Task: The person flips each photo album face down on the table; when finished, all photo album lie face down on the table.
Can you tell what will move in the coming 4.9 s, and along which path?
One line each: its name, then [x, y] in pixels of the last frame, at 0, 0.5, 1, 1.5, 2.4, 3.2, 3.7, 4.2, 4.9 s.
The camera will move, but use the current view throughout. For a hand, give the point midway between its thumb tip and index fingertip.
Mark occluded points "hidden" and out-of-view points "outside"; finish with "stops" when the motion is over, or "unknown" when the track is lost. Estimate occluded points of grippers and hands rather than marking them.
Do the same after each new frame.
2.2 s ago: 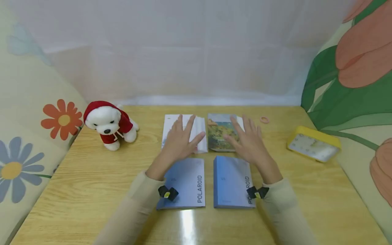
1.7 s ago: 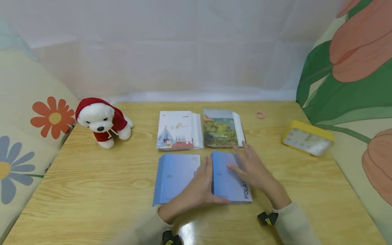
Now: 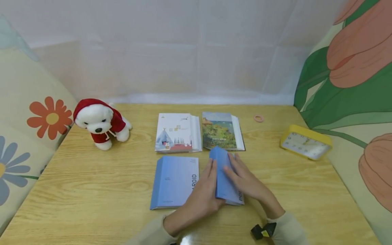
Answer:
left hand: [208, 179] [219, 180] [214, 175] [216, 178] [217, 187] [206, 185] [159, 180] [155, 187] [157, 185]
right hand: [214, 157] [215, 149] [217, 148] [218, 148] [229, 158] [219, 156] [176, 155] [167, 164] [166, 165]

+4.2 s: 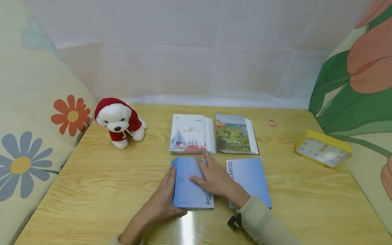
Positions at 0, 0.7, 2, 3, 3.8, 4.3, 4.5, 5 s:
blue Polaroid photo album: [192, 182] [193, 182] [203, 178] [208, 178] [194, 182] [197, 182] stops
left hand: [170, 186] [171, 185] [190, 183] [189, 187] [173, 193] [180, 193] [191, 173] [216, 139]
right hand: [181, 164] [180, 166] [191, 147] [196, 145] [190, 162] [193, 162] [205, 147] [230, 118]

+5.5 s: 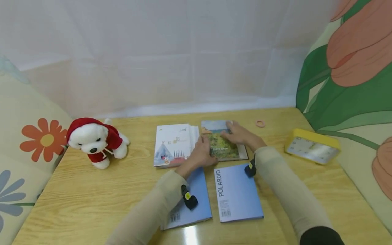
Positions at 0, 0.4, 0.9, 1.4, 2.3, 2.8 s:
green landscape photo album: [224, 140] [224, 141] [223, 140] [220, 135] [232, 133] [233, 134]
left hand: [199, 146] [198, 146] [196, 144] [198, 138] [222, 142] [222, 144]
right hand: [211, 126] [209, 127] [206, 123] [205, 117] [217, 113] [216, 107]

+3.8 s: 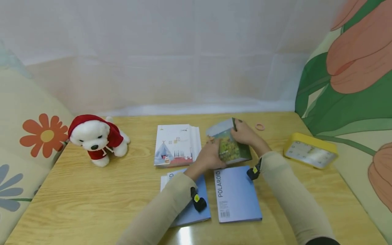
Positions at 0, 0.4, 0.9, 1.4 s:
left hand: [212, 150] [211, 152] [210, 153] [176, 143]
right hand: [220, 122] [221, 129] [221, 132] [194, 120]

